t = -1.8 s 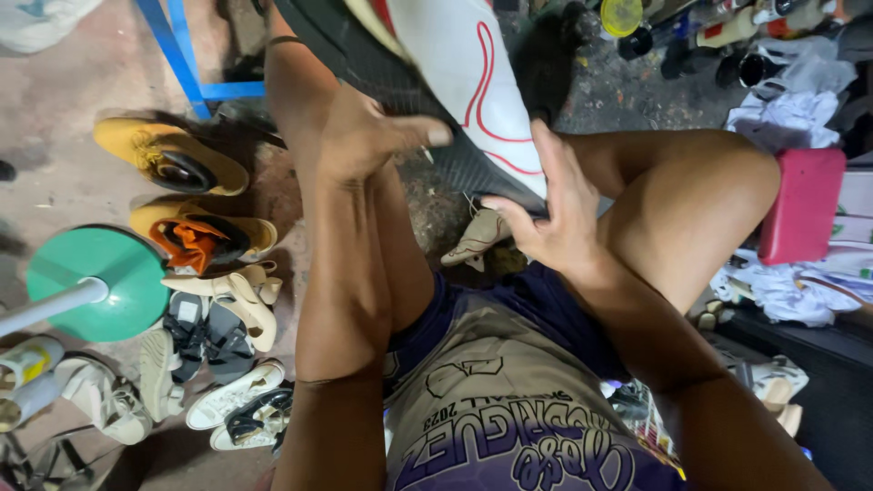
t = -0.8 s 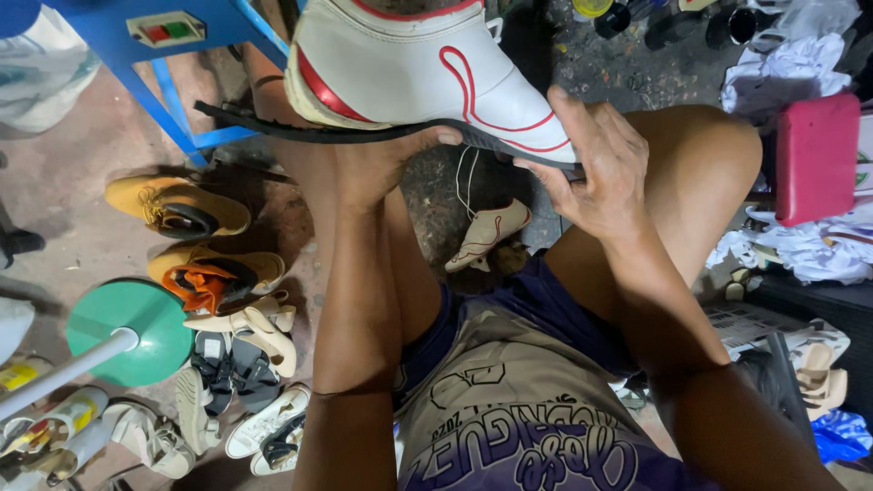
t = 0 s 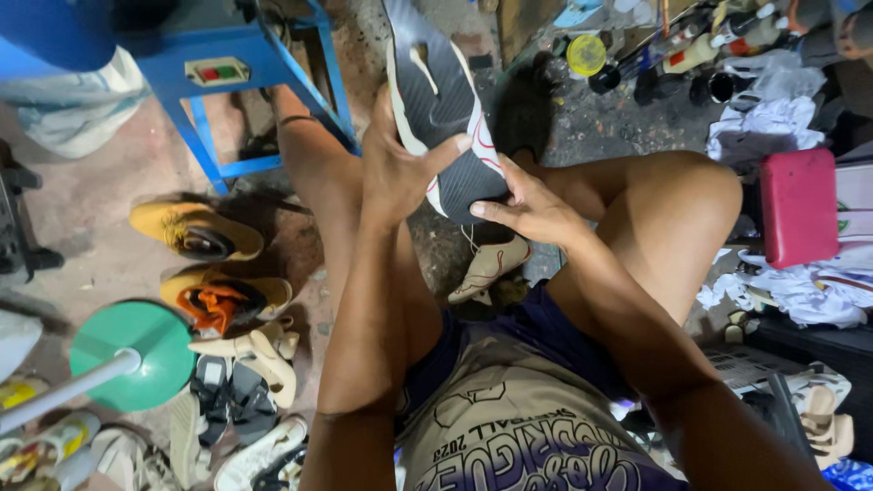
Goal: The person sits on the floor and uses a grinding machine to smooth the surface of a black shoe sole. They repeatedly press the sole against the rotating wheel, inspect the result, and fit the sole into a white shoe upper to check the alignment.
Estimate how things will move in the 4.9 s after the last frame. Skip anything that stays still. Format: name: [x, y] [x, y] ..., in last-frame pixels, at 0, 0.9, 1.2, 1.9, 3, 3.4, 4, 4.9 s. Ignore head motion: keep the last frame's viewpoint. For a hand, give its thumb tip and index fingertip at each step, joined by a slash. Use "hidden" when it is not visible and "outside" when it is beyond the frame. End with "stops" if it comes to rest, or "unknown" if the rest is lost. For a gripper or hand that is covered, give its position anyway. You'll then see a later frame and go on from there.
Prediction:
white sneaker with red trim: [467, 131] [481, 139] [476, 146] [477, 159] [483, 161] [483, 164] [480, 162] [457, 175]
black shoe sole: [445, 120] [525, 172] [524, 163] [527, 166] [529, 169] [527, 176] [526, 163] [557, 168]
left hand: [467, 139]/[427, 81] [487, 160]/[482, 118] [487, 169]/[487, 130] [471, 187]/[485, 139] [498, 187]/[500, 140] [488, 188]/[501, 138] [493, 202]/[488, 141] [499, 205]/[488, 201]
right hand: [475, 206]/[475, 147] [541, 167]/[562, 151] [540, 167]/[553, 156] [543, 166]/[557, 166] [538, 171]/[547, 166] [539, 164]/[550, 157] [538, 150]/[550, 143] [571, 118]/[550, 120]

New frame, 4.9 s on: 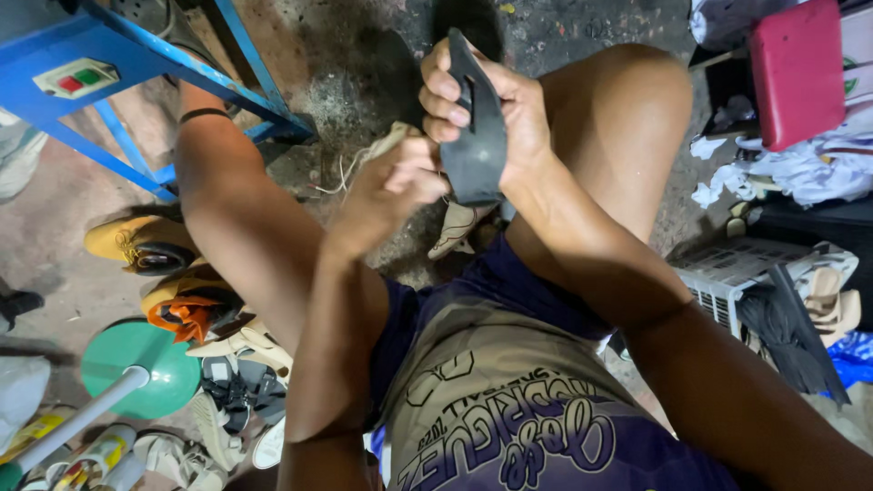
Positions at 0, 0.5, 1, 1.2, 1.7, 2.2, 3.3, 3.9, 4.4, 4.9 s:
white sneaker with red trim: [390, 142] [386, 119] stops
black shoe sole: [476, 130] [396, 139] [354, 154] [354, 146] [374, 43] outside outside outside outside outside
left hand: [434, 175]/[424, 170] [302, 119]/[329, 130] [127, 101]/[132, 85] [120, 95]/[125, 78] outside outside outside outside outside outside
right hand: [480, 63]/[454, 71] [377, 129]/[367, 109] [337, 143]/[317, 111] [338, 135]/[318, 107] outside outside outside outside outside outside

